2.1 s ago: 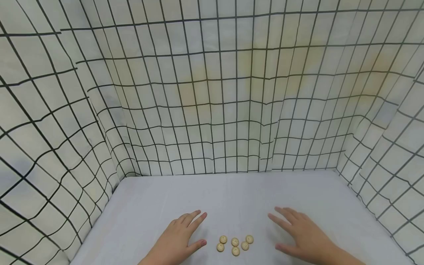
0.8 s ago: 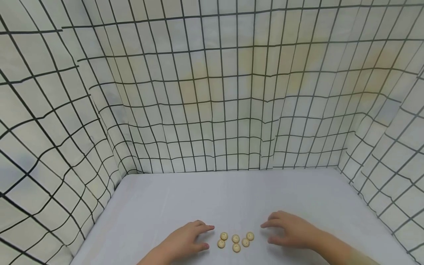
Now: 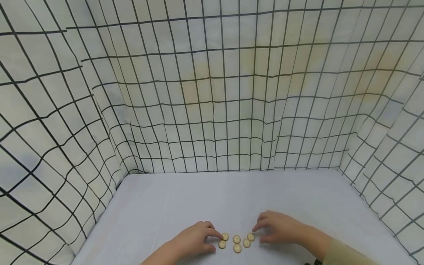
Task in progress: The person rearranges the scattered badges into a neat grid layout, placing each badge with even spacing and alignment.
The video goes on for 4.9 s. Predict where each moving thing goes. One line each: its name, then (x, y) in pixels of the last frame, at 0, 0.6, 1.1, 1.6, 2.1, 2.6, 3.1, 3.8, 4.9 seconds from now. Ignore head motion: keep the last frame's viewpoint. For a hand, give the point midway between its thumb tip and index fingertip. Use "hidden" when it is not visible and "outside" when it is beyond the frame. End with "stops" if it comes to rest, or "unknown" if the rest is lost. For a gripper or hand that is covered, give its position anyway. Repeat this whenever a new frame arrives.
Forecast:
round cream badge: (251, 236) (251, 236) (251, 236) (251, 237) (252, 237) (251, 233) (250, 225) (240, 212) (228, 194)
right hand: (247, 237) (243, 237) (242, 237) (242, 237) (242, 237) (242, 233) (240, 226) (231, 213) (220, 196)

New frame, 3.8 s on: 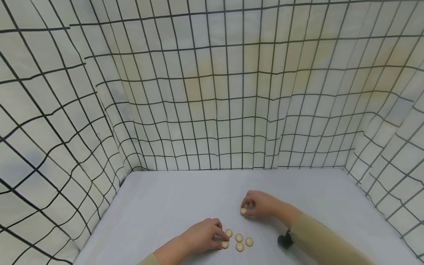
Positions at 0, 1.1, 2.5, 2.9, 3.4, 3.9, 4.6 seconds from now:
round cream badge: (243, 211) (231, 193) (228, 190) stops
right hand: (234, 211) (223, 194) (219, 190) (219, 189) (224, 195) (232, 210) (242, 231)

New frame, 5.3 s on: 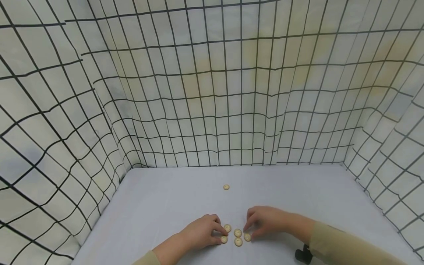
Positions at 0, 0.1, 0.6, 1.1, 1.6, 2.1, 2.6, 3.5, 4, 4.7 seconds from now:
round cream badge: (247, 237) (247, 237) (247, 237) (248, 238) (248, 238) (248, 237) (249, 228) (248, 205) (245, 196) (241, 187)
right hand: (239, 234) (238, 235) (238, 236) (238, 237) (238, 238) (238, 237) (240, 228) (239, 206) (236, 198) (232, 188)

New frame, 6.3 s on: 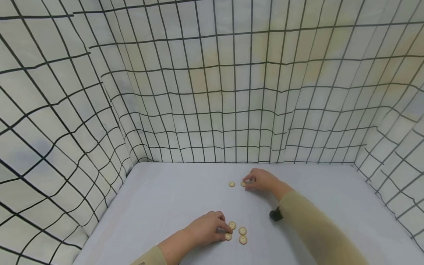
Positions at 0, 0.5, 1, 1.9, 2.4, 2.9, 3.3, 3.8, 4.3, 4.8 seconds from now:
round cream badge: (243, 239) (243, 239) (243, 239) (243, 239) (243, 239) (243, 240) (244, 240) (244, 235) (248, 223) (254, 212)
right hand: (236, 184) (238, 189) (241, 209) (239, 230) (233, 238) (233, 239) (234, 239) (234, 235) (239, 224) (245, 213)

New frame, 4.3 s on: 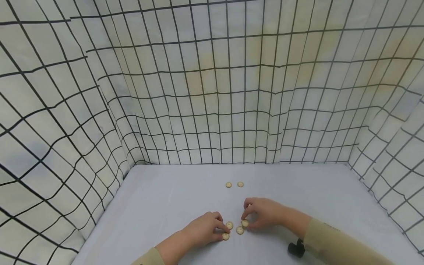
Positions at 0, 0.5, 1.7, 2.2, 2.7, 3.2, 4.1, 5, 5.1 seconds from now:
round cream badge: (245, 223) (251, 211) (255, 187) (255, 184) stops
right hand: (236, 224) (242, 212) (247, 187) (247, 185) (247, 183) (246, 183) (248, 185) (240, 205) (239, 208)

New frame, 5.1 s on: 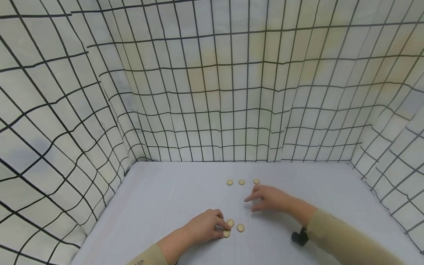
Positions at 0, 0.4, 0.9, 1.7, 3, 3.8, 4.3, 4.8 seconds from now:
round cream badge: (240, 227) (240, 227) (240, 227) (241, 228) (241, 227) (246, 217) (253, 207) (258, 196)
right hand: (240, 206) (235, 216) (232, 224) (231, 228) (232, 227) (237, 217) (244, 208) (250, 197)

